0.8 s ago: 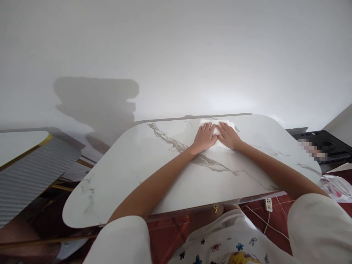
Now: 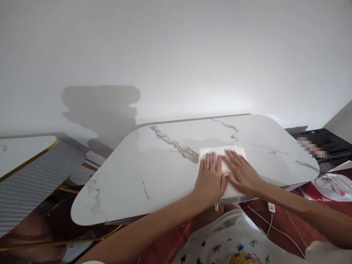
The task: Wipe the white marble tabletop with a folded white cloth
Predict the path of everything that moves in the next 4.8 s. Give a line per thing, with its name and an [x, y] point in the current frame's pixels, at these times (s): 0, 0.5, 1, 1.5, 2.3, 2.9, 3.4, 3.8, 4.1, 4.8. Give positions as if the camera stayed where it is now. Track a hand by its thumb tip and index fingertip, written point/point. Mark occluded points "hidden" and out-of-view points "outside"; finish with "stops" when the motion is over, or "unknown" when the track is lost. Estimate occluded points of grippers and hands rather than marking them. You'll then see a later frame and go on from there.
folded white cloth: [223, 172] [228, 150] [221, 129] [219, 121] [226, 125] [230, 141] [240, 164] [244, 153] [237, 138] [225, 122]
left hand: [223, 175]/[222, 154] [227, 151]/[226, 138] [219, 127]/[220, 122] [217, 118]/[218, 117] [225, 123]/[223, 118] [229, 140]/[227, 130] [240, 166]/[238, 150] [244, 153]/[244, 141] [236, 137]/[235, 128] [224, 122]/[224, 117]
right hand: [226, 174]/[218, 155] [228, 153]/[225, 140] [223, 127]/[221, 121] [219, 117]/[219, 115] [228, 122]/[226, 116] [232, 138]/[228, 130] [242, 164]/[235, 150] [247, 152]/[240, 140] [239, 136]/[235, 128] [228, 120]/[223, 115]

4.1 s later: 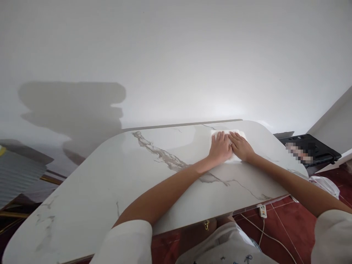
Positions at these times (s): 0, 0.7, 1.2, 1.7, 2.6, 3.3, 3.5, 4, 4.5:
folded white cloth: [230, 145] [218, 128] [226, 127] [230, 141] [234, 184] [237, 145] [231, 135] [225, 126] [233, 125]
left hand: [228, 145]/[227, 135] [217, 128]/[216, 123] [225, 126]/[224, 121] [228, 141]/[227, 132] [233, 186]/[230, 167] [238, 145]/[234, 135] [232, 137]/[228, 128] [225, 126]/[223, 120] [235, 125]/[232, 119]
right hand: [232, 143]/[227, 135] [220, 126]/[215, 121] [228, 125]/[224, 120] [232, 139]/[228, 131] [237, 185]/[231, 167] [239, 143]/[234, 135] [233, 134]/[228, 128] [227, 125]/[223, 120] [235, 124]/[230, 119]

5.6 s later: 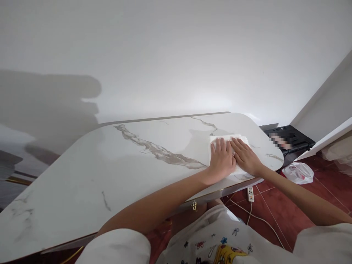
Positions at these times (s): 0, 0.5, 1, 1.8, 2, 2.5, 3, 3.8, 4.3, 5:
folded white cloth: [232, 153] [241, 159] [239, 139] [220, 121] [219, 118] [223, 117] [232, 126] [245, 149] [257, 154] [257, 135]
left hand: [232, 155]/[228, 141] [244, 161]/[238, 146] [240, 141]/[236, 131] [221, 120]/[219, 115] [219, 117]/[216, 113] [224, 116]/[221, 112] [233, 125]/[231, 118] [248, 151]/[243, 138] [261, 156]/[255, 143] [259, 135]/[255, 127]
right hand: [233, 153]/[228, 141] [244, 159]/[239, 146] [241, 139]/[236, 131] [223, 118]/[219, 114] [219, 116]/[215, 112] [224, 115]/[221, 112] [234, 124]/[230, 119] [248, 149]/[243, 138] [260, 154]/[254, 143] [259, 134]/[254, 128]

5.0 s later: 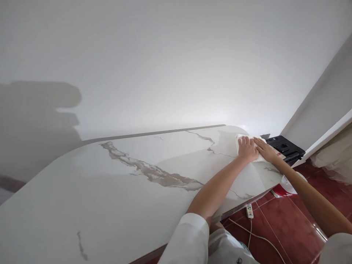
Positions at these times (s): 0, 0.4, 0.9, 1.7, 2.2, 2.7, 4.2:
folded white cloth: [254, 147] [242, 138] [229, 130] [241, 134] [257, 148] [259, 170] [48, 186]
left hand: [256, 148]/[251, 140] [243, 138]/[241, 131] [232, 129]/[230, 125] [244, 133]/[241, 127] [262, 149]/[257, 140] [263, 171]/[258, 158] [31, 184]/[47, 170]
right hand: [255, 146]/[250, 140] [244, 137]/[239, 131] [232, 128]/[228, 125] [244, 132]/[240, 128] [261, 148]/[255, 141] [263, 169]/[257, 158] [29, 185]/[41, 169]

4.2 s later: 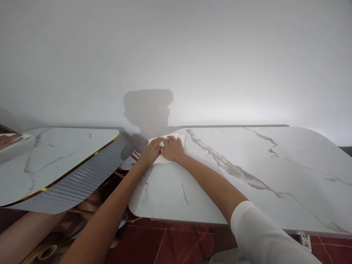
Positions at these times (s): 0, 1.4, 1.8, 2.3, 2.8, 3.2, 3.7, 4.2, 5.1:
folded white cloth: [166, 149] [180, 152] [163, 174] [174, 182] [188, 151] [191, 141] [199, 133] [204, 139] [182, 178]
left hand: [160, 146]/[164, 140] [175, 149]/[179, 141] [157, 172]/[164, 157] [167, 178]/[172, 162] [183, 148]/[185, 140] [187, 138]/[189, 132] [195, 131]/[198, 126] [200, 137]/[204, 130] [175, 175]/[179, 161]
right hand: [162, 146]/[165, 139] [176, 151]/[181, 141] [160, 174]/[165, 159] [171, 183]/[174, 166] [186, 151]/[188, 141] [190, 139]/[190, 133] [199, 132]/[198, 126] [204, 138]/[204, 131] [179, 180]/[181, 164]

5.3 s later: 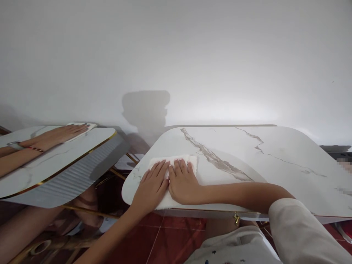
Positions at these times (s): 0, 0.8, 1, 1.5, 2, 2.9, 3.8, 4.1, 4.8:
folded white cloth: [171, 180] [194, 154] [199, 147] [202, 135] [204, 130] [178, 163] [196, 185] [204, 164] [204, 135]
left hand: [165, 178]/[169, 162] [191, 152]/[193, 143] [195, 144]/[197, 136] [199, 132]/[202, 127] [200, 129]/[203, 124] [173, 161]/[177, 150] [194, 183]/[196, 165] [201, 164]/[202, 152] [203, 133]/[205, 128]
right hand: [168, 182]/[170, 165] [195, 154]/[194, 145] [199, 145]/[198, 138] [203, 133]/[202, 128] [203, 129]/[203, 124] [175, 164]/[177, 151] [198, 186]/[194, 169] [206, 166]/[201, 154] [207, 134]/[204, 128]

